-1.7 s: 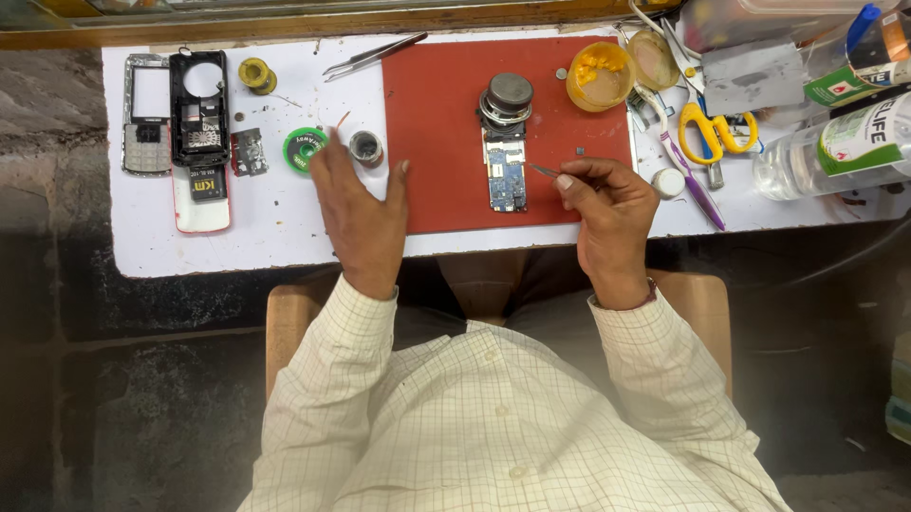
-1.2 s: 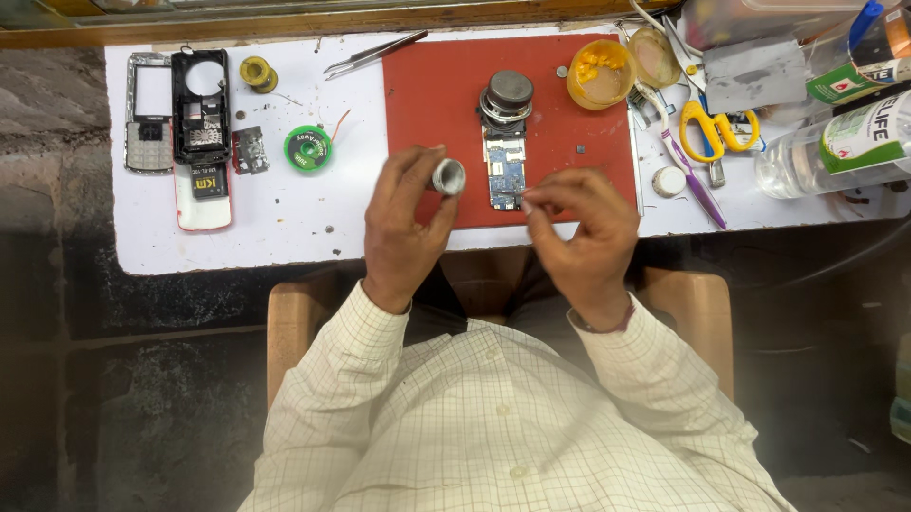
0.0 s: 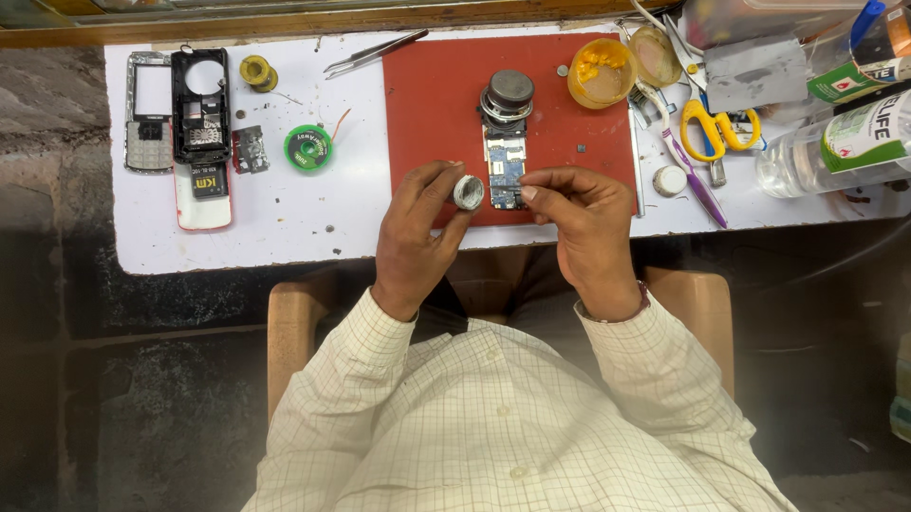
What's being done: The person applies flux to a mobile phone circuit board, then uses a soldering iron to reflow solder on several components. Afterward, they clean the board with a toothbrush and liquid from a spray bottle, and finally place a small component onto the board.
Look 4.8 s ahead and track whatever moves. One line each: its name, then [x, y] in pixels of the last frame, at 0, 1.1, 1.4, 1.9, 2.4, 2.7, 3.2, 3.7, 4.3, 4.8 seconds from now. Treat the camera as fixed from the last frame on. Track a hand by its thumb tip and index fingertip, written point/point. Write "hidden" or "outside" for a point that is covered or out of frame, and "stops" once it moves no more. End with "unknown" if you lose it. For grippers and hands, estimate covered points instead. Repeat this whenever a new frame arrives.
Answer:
small grey solder paste jar: [467, 192] [481, 204] [469, 196] [390, 154] [351, 143] [355, 136] stops
steel scalpel blade: [518, 188] [515, 194] [514, 196] [531, 185] [538, 183] [539, 180] [524, 177] stops
left hand: [468, 209]/[460, 165] [479, 218]/[482, 176] [465, 214]/[463, 169] [412, 170]/[378, 136] [372, 159]/[330, 124] [447, 196]/[439, 176] [497, 212]/[497, 194] stops
right hand: [531, 193]/[529, 179] [502, 209]/[498, 198] [528, 201]/[524, 192] [548, 190]/[547, 178] [551, 188]/[556, 177] [551, 189]/[556, 176] [542, 188]/[539, 178] [543, 189]/[538, 182] [541, 181]/[532, 174] [536, 181]/[529, 173]

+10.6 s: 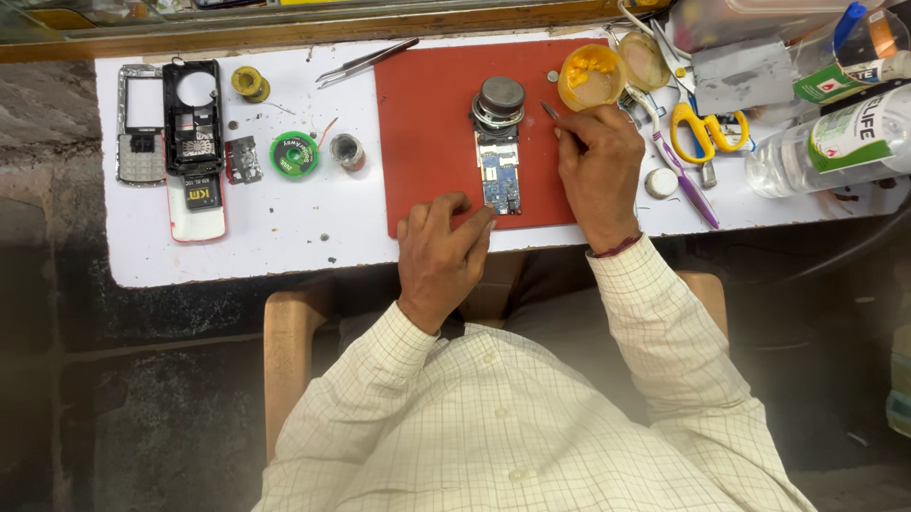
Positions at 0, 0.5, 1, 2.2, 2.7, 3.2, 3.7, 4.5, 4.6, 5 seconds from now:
grey soldering iron: hidden hidden hidden outside outside outside [655, 133] [624, 222] [628, 225] [635, 226]
left hand: [489, 225]/[490, 208] [489, 223]/[491, 207] [483, 216]/[484, 199] [458, 209]/[462, 197] [464, 216]/[467, 204] [477, 226]/[481, 212] [490, 231]/[490, 214] [492, 237]/[493, 215] stops
right hand: [557, 118]/[556, 110] [841, 185]/[860, 164] unknown

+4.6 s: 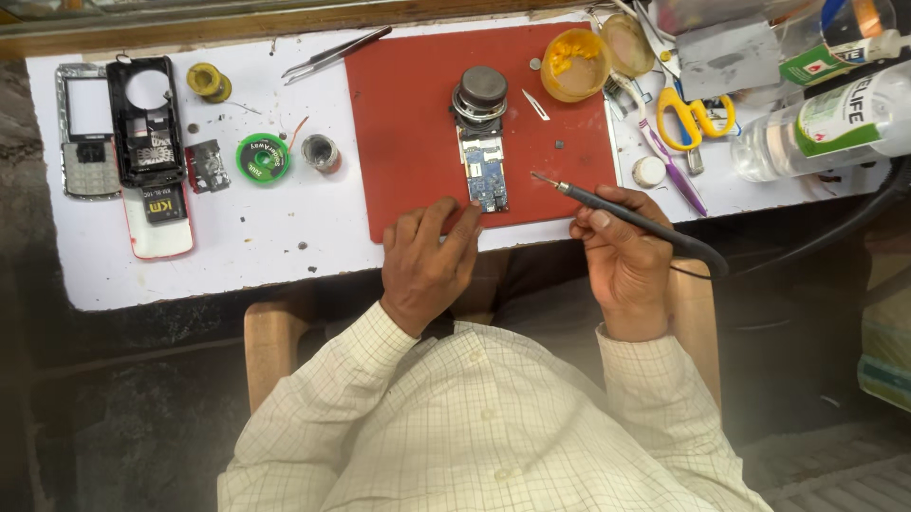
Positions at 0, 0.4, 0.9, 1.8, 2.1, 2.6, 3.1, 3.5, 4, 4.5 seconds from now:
grey soldering iron: [618, 210] [626, 211] [609, 252] [613, 264] [590, 260] [626, 233] [619, 241] [623, 255] [679, 210] [638, 125]
left hand: [475, 226]/[476, 202] [478, 228]/[476, 207] [477, 228]/[475, 207] [472, 229]/[472, 205] [475, 230]/[474, 208] [463, 235]/[413, 191] [448, 235]/[396, 184] [445, 244]/[397, 208] [440, 247]/[411, 223] [470, 236]/[462, 222]
right hand: [602, 205]/[605, 181] [597, 189]/[610, 180] [591, 229]/[593, 225] [591, 235]/[598, 229] [584, 244]/[582, 233] [613, 210]/[624, 183] [611, 218]/[623, 192] [609, 231]/[622, 207] [658, 195]/[673, 169] [602, 106]/[607, 88]

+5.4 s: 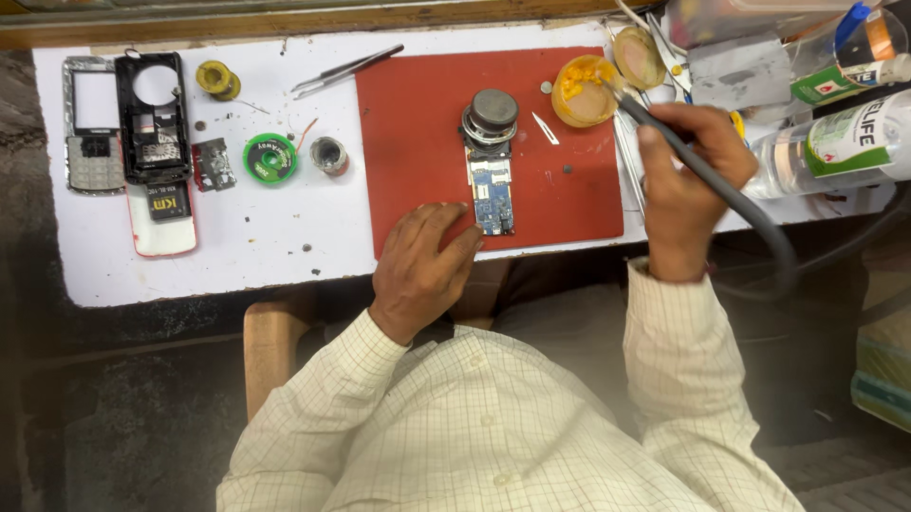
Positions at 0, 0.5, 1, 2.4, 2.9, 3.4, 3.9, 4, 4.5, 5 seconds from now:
grey soldering iron: [680, 149] [615, 237] [604, 237] [580, 252] stops
right hand: [643, 130]/[655, 113] [603, 224]/[599, 212] [558, 227]/[564, 210] [547, 235]/[556, 226] [547, 234]/[556, 225] [545, 234]/[555, 225] [544, 235]/[555, 225] [543, 234]/[555, 224] [539, 235]/[552, 226] [536, 236]/[548, 227]

